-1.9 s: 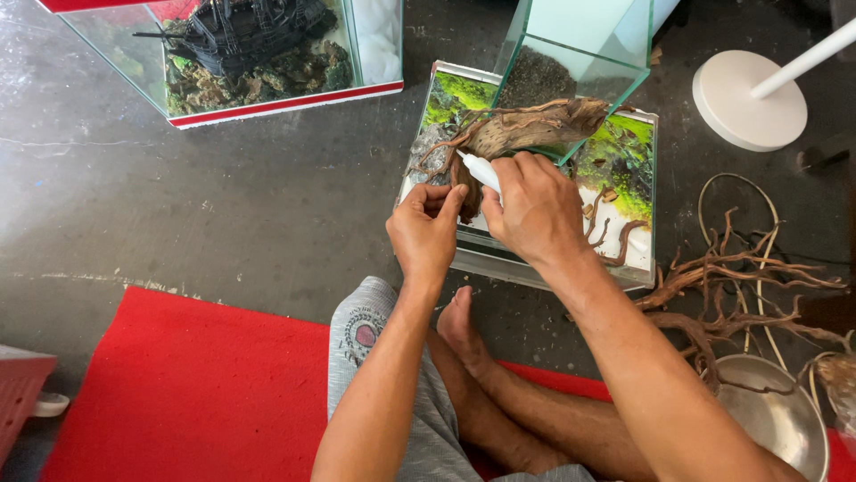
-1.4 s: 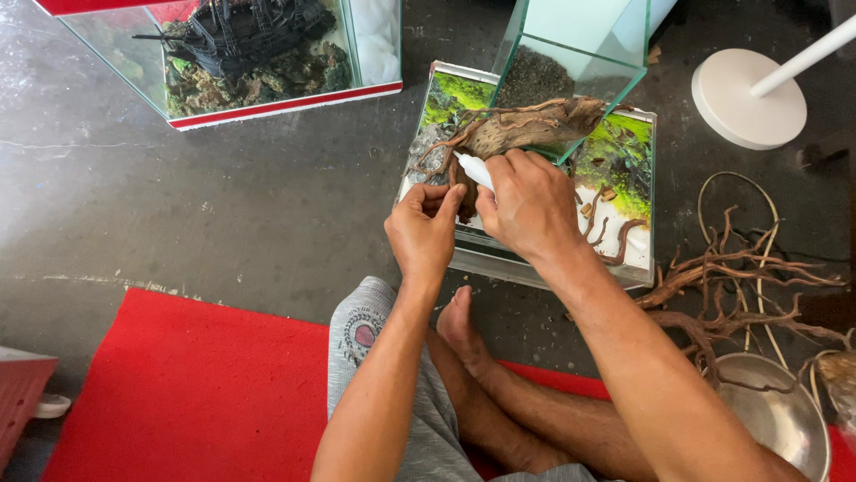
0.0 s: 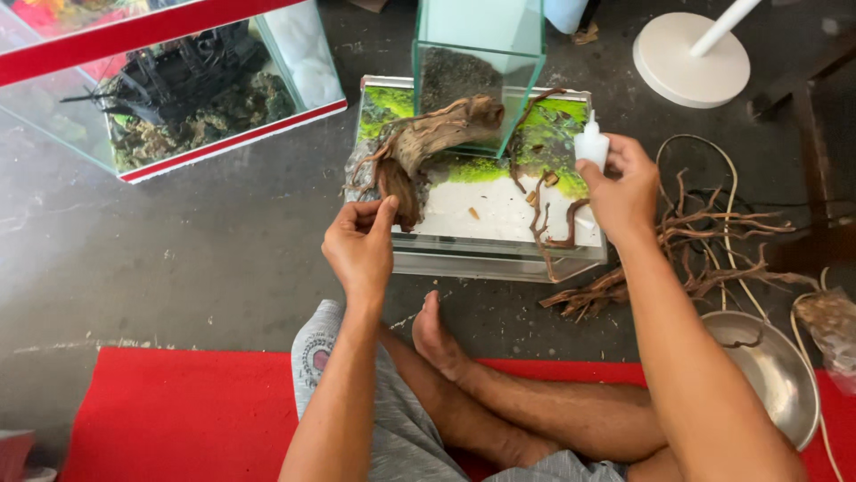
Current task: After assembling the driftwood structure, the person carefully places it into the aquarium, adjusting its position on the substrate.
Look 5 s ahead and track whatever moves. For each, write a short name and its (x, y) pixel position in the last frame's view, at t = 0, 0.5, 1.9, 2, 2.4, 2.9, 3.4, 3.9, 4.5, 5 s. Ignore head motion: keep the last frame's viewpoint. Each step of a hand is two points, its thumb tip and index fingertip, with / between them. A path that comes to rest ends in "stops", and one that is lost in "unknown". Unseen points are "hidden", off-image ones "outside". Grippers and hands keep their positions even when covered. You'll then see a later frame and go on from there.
right hand: (581, 172)/(599, 146) (570, 167)/(594, 144) (576, 187)/(608, 153) (576, 186)/(607, 153) (576, 187)/(606, 154) (575, 187)/(607, 155) (575, 184)/(606, 152) (594, 185)/(616, 153) (592, 191)/(596, 187) (476, 228)/(481, 223)

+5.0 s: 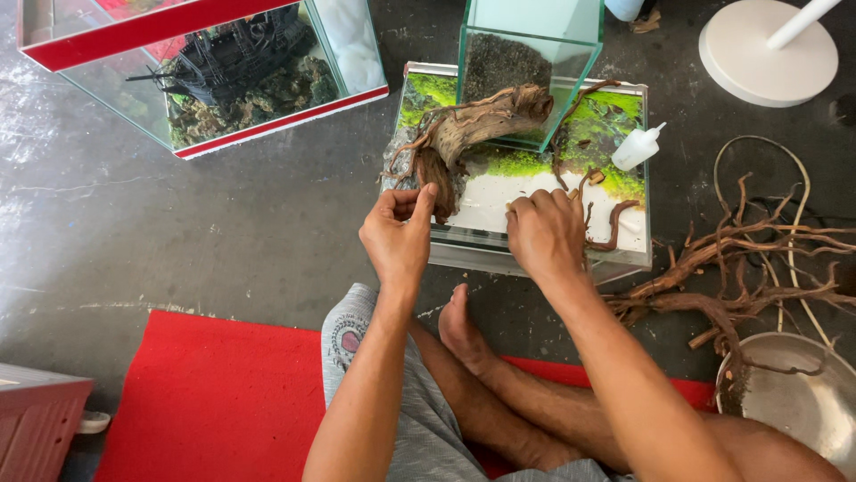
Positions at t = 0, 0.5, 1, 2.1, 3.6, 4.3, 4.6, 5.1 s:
tiny tan wood chip: (508, 206) (507, 211) (487, 283) hidden (457, 231) (449, 219) (449, 219) (454, 215)
left hand: (435, 197)/(424, 206) (434, 197)/(422, 207) (472, 293)/(466, 287) (522, 256)/(522, 268) (436, 218)/(414, 208) (447, 212)/(424, 202) (445, 202)/(426, 203) (439, 203)/(425, 204)
right hand: (512, 223)/(518, 218) (513, 227)/(518, 231) (498, 298)/(497, 298) (533, 329)/(531, 304) (464, 243)/(467, 237) (452, 231)/(455, 228) (453, 231)/(455, 227) (461, 232)/(458, 224)

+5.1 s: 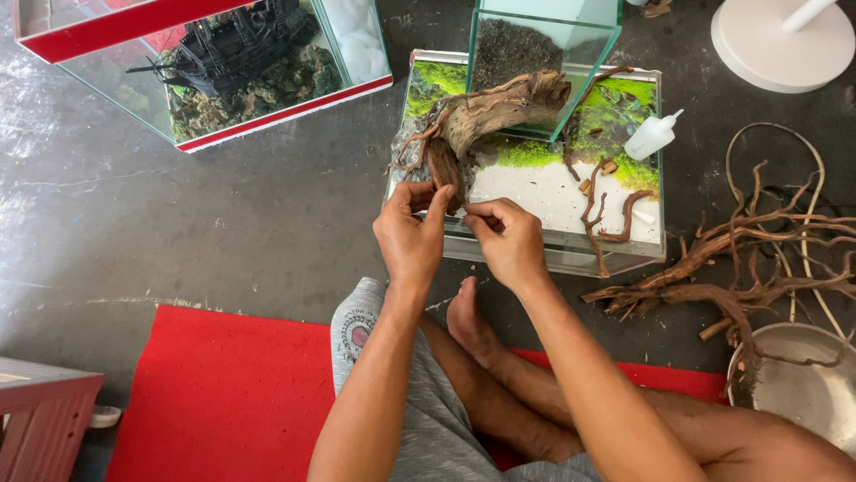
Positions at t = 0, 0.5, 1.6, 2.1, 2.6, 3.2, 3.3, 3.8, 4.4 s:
tiny tan wood chip: (464, 206) (463, 205) (532, 223) stops
right hand: (470, 224)/(468, 216) (473, 219)/(469, 212) (461, 239)/(481, 195) (456, 237)/(485, 189) (455, 222)/(469, 183) (454, 225)/(473, 188) (454, 225)/(473, 186) (656, 154)/(694, 145) (645, 148)/(670, 131)

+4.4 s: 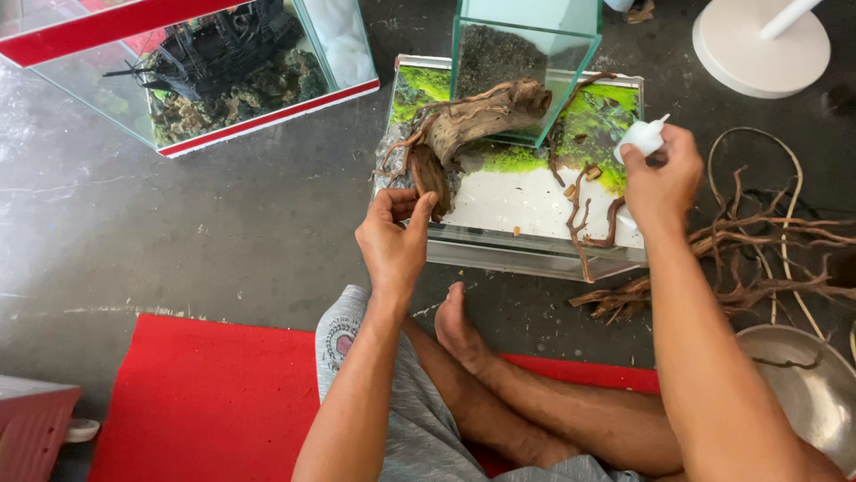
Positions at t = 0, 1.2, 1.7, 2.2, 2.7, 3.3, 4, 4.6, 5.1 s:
small white glue bottle: (641, 139) (468, 213) stops
right hand: (627, 153)/(651, 137) (483, 224)/(474, 214) (475, 220)/(472, 214) (478, 220)/(475, 215) (480, 224)/(477, 218) stops

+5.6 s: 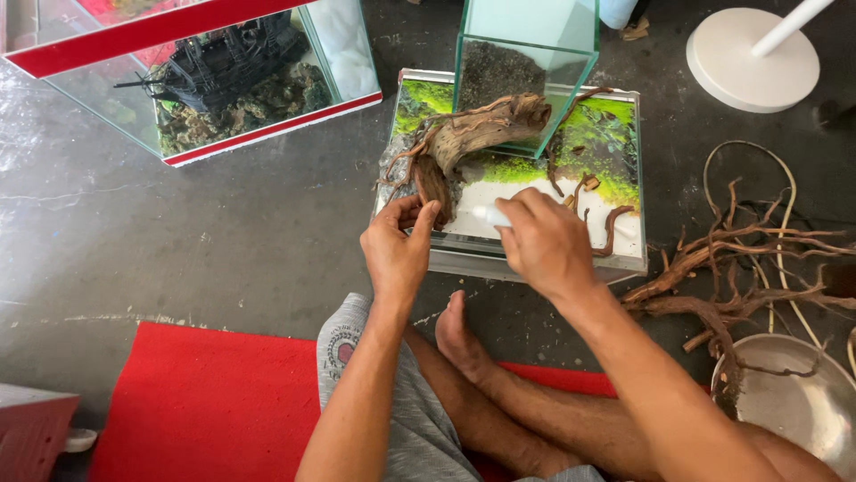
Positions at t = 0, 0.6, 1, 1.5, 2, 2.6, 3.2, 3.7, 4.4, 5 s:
small white glue bottle: (498, 214) (633, 150) (625, 148) stops
right hand: (508, 232)/(502, 218) (623, 170)/(644, 152) (613, 160)/(638, 142) (606, 168)/(639, 148) (609, 176)/(649, 144) (660, 247)/(674, 225) (641, 285)/(646, 267) (635, 286)/(641, 271) (636, 287)/(642, 271) (642, 290)/(648, 274)

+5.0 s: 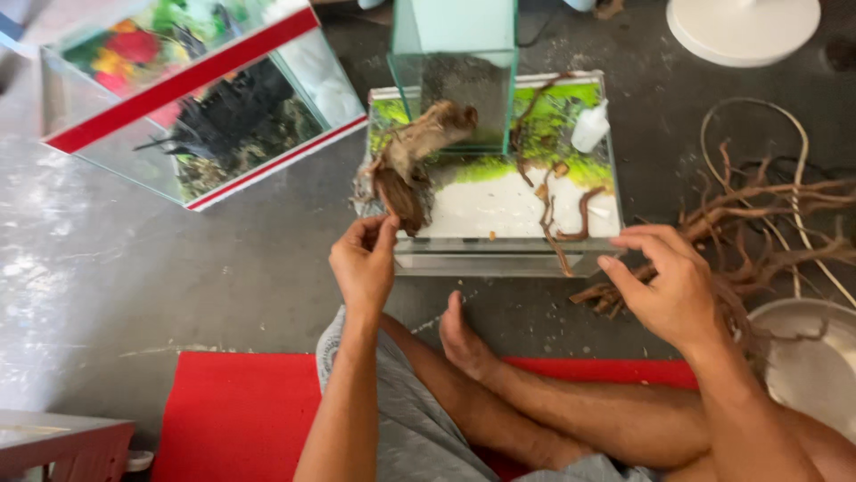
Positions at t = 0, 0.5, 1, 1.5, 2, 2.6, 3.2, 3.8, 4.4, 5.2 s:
short curved reddish-brown twig: (583, 214) (583, 214) (583, 214) (583, 214) (612, 202) (610, 224) (562, 265) (548, 280) (530, 287) (512, 288)
left hand: (393, 227)/(392, 231) (393, 225)/(392, 229) (392, 226)/(390, 230) (385, 247)/(385, 251) (381, 248)/(381, 251) (387, 250)/(386, 255) (545, 320)/(539, 298) (546, 338)/(531, 313) (519, 330)/(517, 316) (471, 286)/(470, 280)
right hand: (609, 267)/(615, 250) (607, 269)/(612, 251) (606, 271)/(608, 251) (581, 255)/(579, 236) (628, 229)/(626, 218) (662, 234)/(661, 216) (590, 275)/(590, 254) (583, 286)/(580, 266) (565, 300)/(562, 290) (546, 312)/(543, 293)

